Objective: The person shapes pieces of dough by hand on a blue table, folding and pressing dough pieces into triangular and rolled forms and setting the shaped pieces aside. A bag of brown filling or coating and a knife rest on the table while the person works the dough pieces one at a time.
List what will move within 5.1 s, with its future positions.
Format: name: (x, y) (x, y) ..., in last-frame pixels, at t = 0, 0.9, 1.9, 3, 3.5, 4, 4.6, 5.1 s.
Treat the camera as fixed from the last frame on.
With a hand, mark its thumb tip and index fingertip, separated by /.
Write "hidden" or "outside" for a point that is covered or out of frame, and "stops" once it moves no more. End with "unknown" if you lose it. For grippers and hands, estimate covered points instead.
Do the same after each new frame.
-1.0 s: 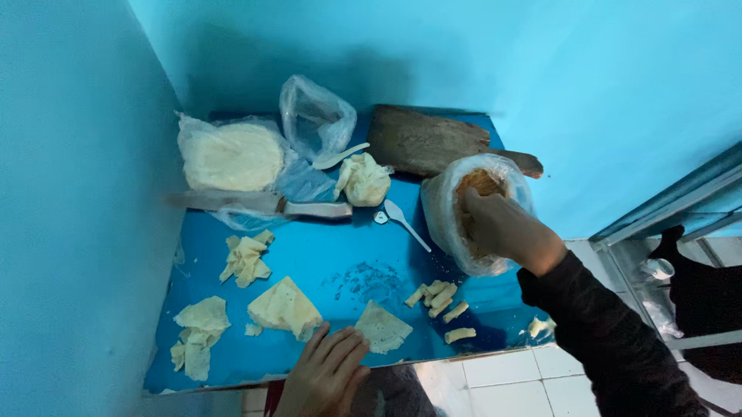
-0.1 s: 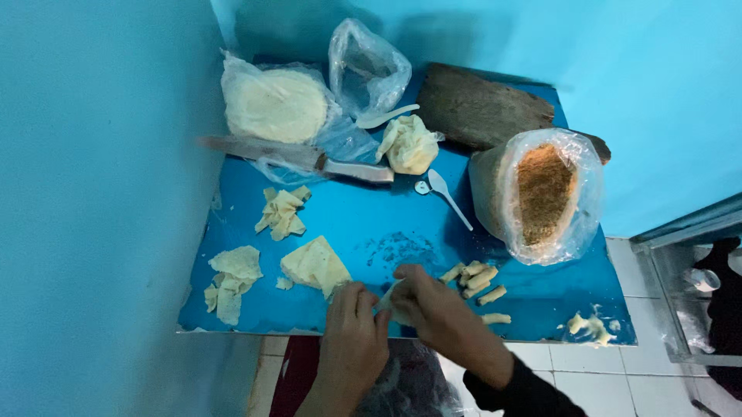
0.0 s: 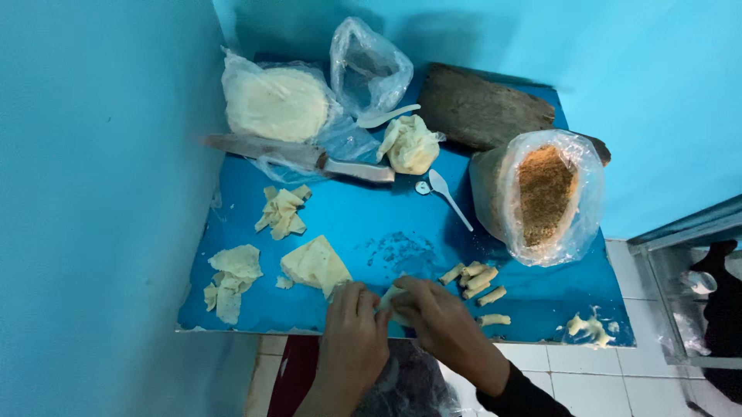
thin dough wrapper for a filled roll: (394, 301) (412, 299) (405, 289) (408, 284) (406, 282) (396, 276) (448, 276) (448, 276)
thin triangular dough wrapper: (318, 265) (318, 265) (318, 265) (318, 265) (318, 265) (325, 262) (387, 280) (404, 302)
left hand: (387, 313)/(376, 303) (393, 325)/(395, 305) (392, 308)/(398, 289) (392, 300)/(392, 290) (404, 326)/(398, 286) (333, 263)/(320, 249) (362, 266)/(374, 258) (397, 283)/(395, 267)
right hand: (400, 311)/(398, 282) (445, 309)/(443, 262) (413, 293)/(400, 245) (425, 295)/(417, 255) (426, 316)/(415, 277) (396, 282)/(397, 243) (449, 297)/(475, 259) (433, 295)/(451, 254)

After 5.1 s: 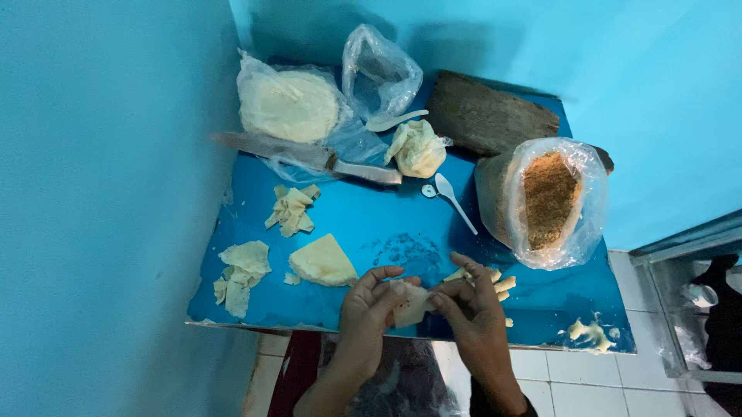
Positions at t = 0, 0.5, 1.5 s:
thin triangular dough wrapper: (408, 303) (413, 311) (420, 283)
left hand: (402, 285)/(399, 269) (408, 295)/(412, 291) (417, 269)/(421, 262)
right hand: (437, 297)/(455, 258) (429, 316)/(450, 257) (429, 299)/(455, 242)

